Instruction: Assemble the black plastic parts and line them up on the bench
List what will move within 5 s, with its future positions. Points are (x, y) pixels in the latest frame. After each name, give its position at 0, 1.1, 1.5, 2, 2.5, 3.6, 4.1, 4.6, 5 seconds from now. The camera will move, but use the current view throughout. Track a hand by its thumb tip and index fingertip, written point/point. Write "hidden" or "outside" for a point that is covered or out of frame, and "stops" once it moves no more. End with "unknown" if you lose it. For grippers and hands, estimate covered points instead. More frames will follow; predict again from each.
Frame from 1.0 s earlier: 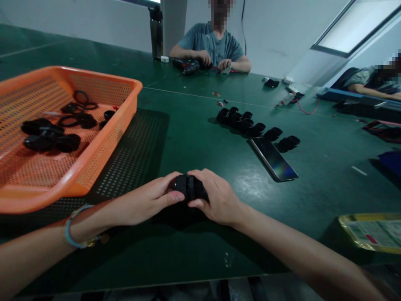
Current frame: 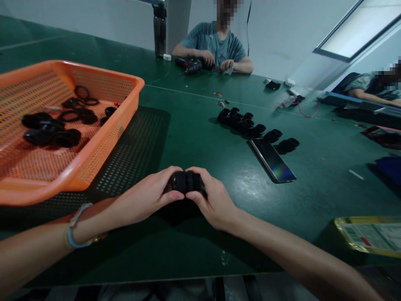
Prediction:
black plastic threaded fitting: (185, 181) (182, 166) (183, 169) (185, 170) (184, 166) (185, 167) (185, 167) (183, 170) (182, 173)
left hand: (186, 191)/(184, 181) (175, 147)/(179, 171) (175, 151)/(182, 168) (176, 154)/(184, 167) (177, 147)/(180, 171) (175, 150)/(183, 166) (177, 152)/(183, 166) (176, 151)/(181, 173) (175, 155)/(185, 171)
right hand: (184, 189)/(185, 176) (193, 156)/(185, 161) (194, 158)/(187, 163) (197, 158)/(190, 165) (195, 159)/(186, 162) (197, 157)/(190, 162) (196, 155)/(189, 161) (194, 160)/(185, 163) (193, 162)/(184, 166)

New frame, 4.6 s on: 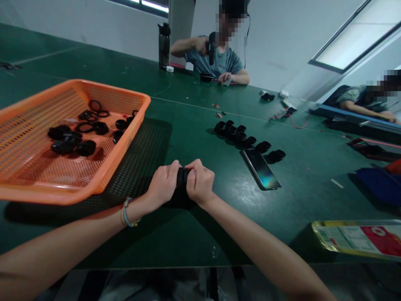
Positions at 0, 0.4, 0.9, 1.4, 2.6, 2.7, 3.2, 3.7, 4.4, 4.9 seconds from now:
left hand: (177, 161)/(181, 180) (176, 164)/(184, 178) (177, 162)/(179, 179) (176, 165)/(181, 176) (177, 162)/(181, 183) (177, 164)/(182, 183) (179, 167)/(184, 177) (182, 170)/(186, 177) (175, 166)/(181, 180) (176, 172)/(178, 179)

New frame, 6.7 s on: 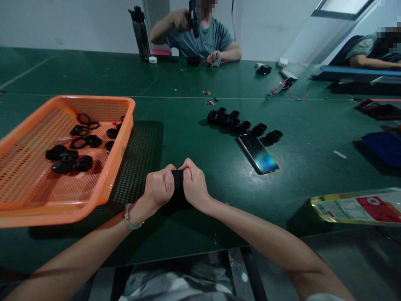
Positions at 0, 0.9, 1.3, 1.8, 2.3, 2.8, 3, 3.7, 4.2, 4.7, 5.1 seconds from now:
left hand: (171, 172)/(177, 178) (169, 167)/(176, 182) (169, 168)/(177, 179) (173, 167)/(179, 177) (174, 161)/(178, 179) (168, 163)/(179, 177) (169, 165)/(179, 174) (174, 160)/(179, 177) (171, 164)/(177, 180) stops
right hand: (187, 168)/(182, 175) (184, 171)/(177, 175) (186, 169)/(180, 175) (187, 167)/(181, 173) (179, 176)/(176, 176) (184, 167)/(178, 172) (186, 166)/(181, 172) (183, 175)/(178, 174) (182, 174)/(178, 176) (183, 172)/(177, 175) (185, 167)/(178, 172)

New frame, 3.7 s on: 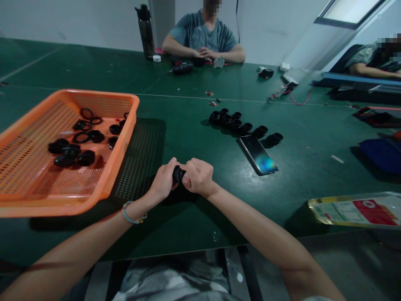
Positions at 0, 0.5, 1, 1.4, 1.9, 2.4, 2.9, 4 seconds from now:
black plastic threaded fitting: (179, 174) (178, 176) (177, 176) (177, 174) (179, 174) (181, 160) (225, 133) (232, 125)
left hand: (176, 158)/(181, 175) (173, 162)/(178, 177) (171, 162)/(180, 176) (170, 161)/(180, 175) (173, 163)/(179, 169) (172, 155)/(178, 157) (180, 163)/(180, 152) (184, 169)/(186, 159)
right hand: (184, 172)/(179, 172) (184, 171)/(179, 174) (185, 169)/(179, 172) (186, 165)/(180, 170) (188, 164)/(183, 170) (175, 164)/(176, 155) (218, 135)/(228, 126) (220, 139)/(220, 132)

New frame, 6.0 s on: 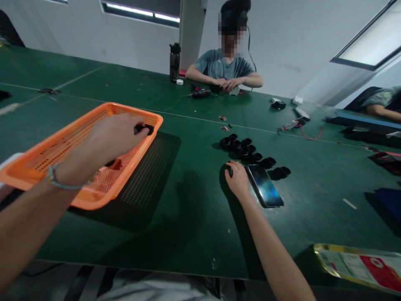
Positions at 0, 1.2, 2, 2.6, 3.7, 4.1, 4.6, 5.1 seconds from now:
black plastic threaded body: (231, 171) (192, 180) stops
right hand: (226, 170)/(224, 164) (189, 183)/(190, 174) (192, 184)/(191, 174) (192, 187)/(189, 176) stops

